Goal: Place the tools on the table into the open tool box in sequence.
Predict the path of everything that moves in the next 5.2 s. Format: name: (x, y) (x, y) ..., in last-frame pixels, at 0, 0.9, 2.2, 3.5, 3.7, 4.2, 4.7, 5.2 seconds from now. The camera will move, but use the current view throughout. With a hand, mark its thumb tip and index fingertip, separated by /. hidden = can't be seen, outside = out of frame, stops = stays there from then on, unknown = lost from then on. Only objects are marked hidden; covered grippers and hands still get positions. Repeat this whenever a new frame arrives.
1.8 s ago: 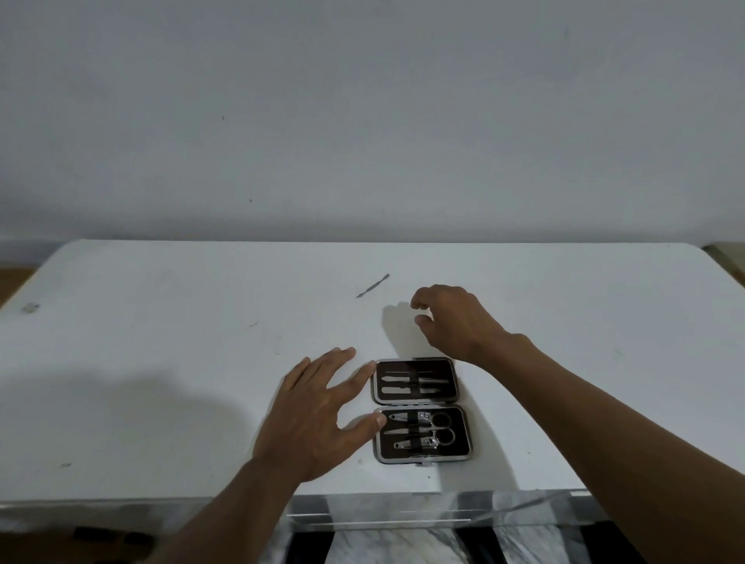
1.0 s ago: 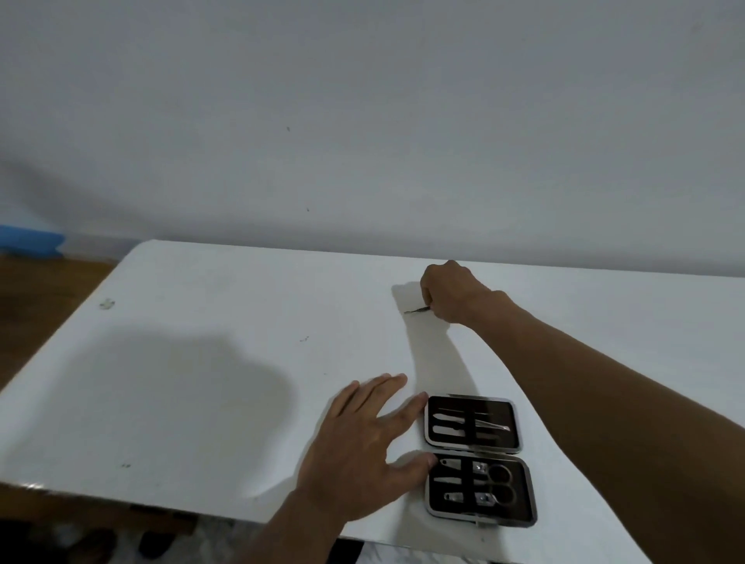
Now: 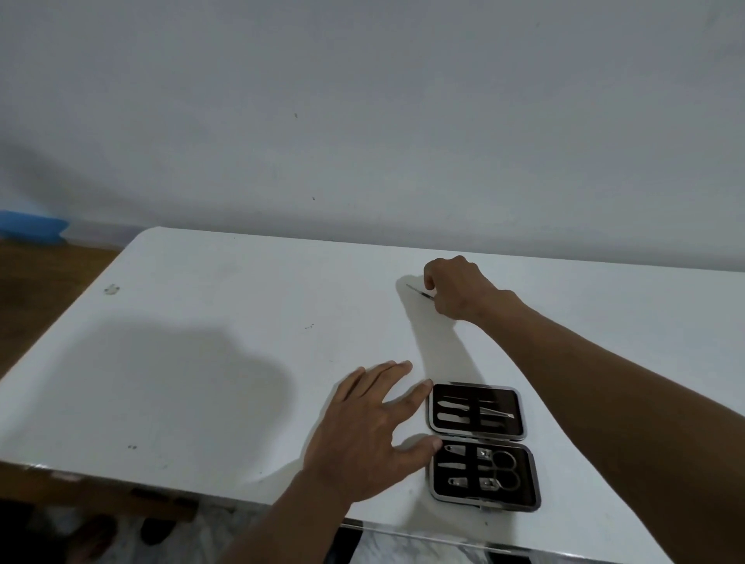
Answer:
thin metal manicure tool: (426, 295) (414, 290) (519, 421) (493, 420) (490, 420) (477, 421) (492, 421) (492, 421)
left hand: (437, 435)/(427, 377) (436, 435)/(430, 378) (437, 437)/(430, 381) (436, 435)/(429, 380) (436, 437)/(429, 380) (437, 435)/(430, 380) (439, 436)/(429, 382) (433, 421)/(426, 433)
right hand: (447, 295)/(435, 287) (434, 290)/(425, 287) (526, 402)/(507, 404) (515, 394)/(494, 397) (508, 394)/(488, 396) (504, 397)/(491, 404) (526, 441)/(523, 414) (539, 454)/(545, 463)

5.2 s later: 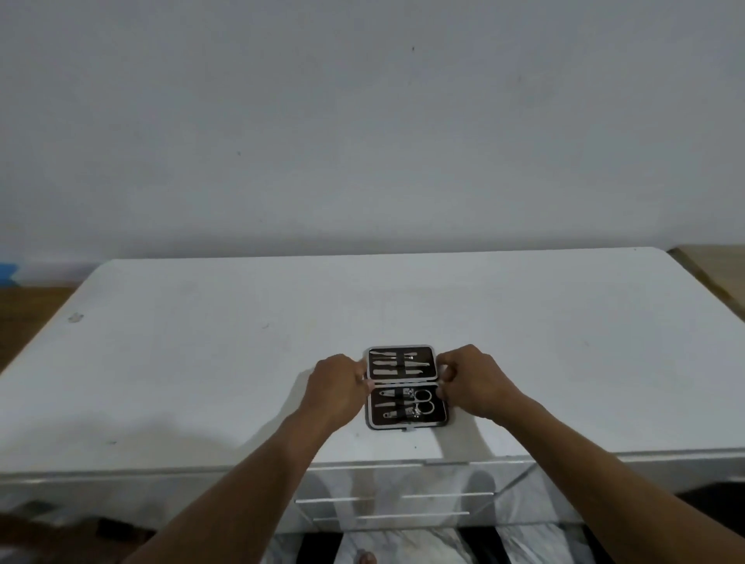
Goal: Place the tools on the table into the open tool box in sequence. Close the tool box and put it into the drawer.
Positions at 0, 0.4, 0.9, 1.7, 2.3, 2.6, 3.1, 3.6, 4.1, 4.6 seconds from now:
white cabinet drawer: (398, 480) (398, 480) (398, 480) (398, 480) (398, 480) (404, 483) (406, 501) outside outside outside
left hand: (371, 379)/(366, 390) (369, 382)/(371, 354) (367, 376)/(374, 358) (377, 408)/(372, 383) (384, 426)/(379, 393) (385, 512)/(372, 473) (386, 556)/(363, 498) outside outside (354, 454)/(341, 405)
right hand: (449, 389)/(449, 389) (444, 385)/(430, 376) (443, 368)/(439, 345) (434, 409)/(432, 389) (443, 428)/(440, 401) (439, 529)/(442, 481) (423, 546)/(436, 505) outside outside (406, 441)/(415, 403)

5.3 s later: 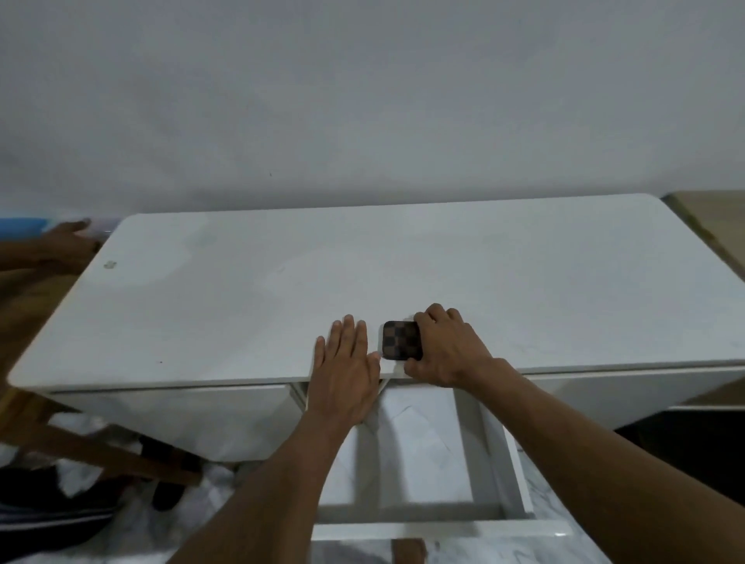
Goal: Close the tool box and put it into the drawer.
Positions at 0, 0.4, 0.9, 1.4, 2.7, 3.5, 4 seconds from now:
brown checkered manicure case: (410, 341) (417, 404) (406, 418) (398, 418) (405, 385) (405, 385) hidden
white cabinet drawer: (413, 477) (413, 477) (413, 477) (413, 477) (415, 503) (408, 414) (406, 398)
left hand: (373, 347)/(359, 318) (371, 355)/(358, 324) (370, 357)/(358, 332) (367, 360)/(355, 331) outside/(369, 540) (387, 456)/(368, 409) (384, 434)/(367, 390)
right hand: (406, 361)/(418, 328) (417, 441)/(425, 394) (412, 439)/(414, 398) (406, 432)/(404, 396) outside/(474, 529) (437, 465)/(453, 407) (431, 430)/(446, 371)

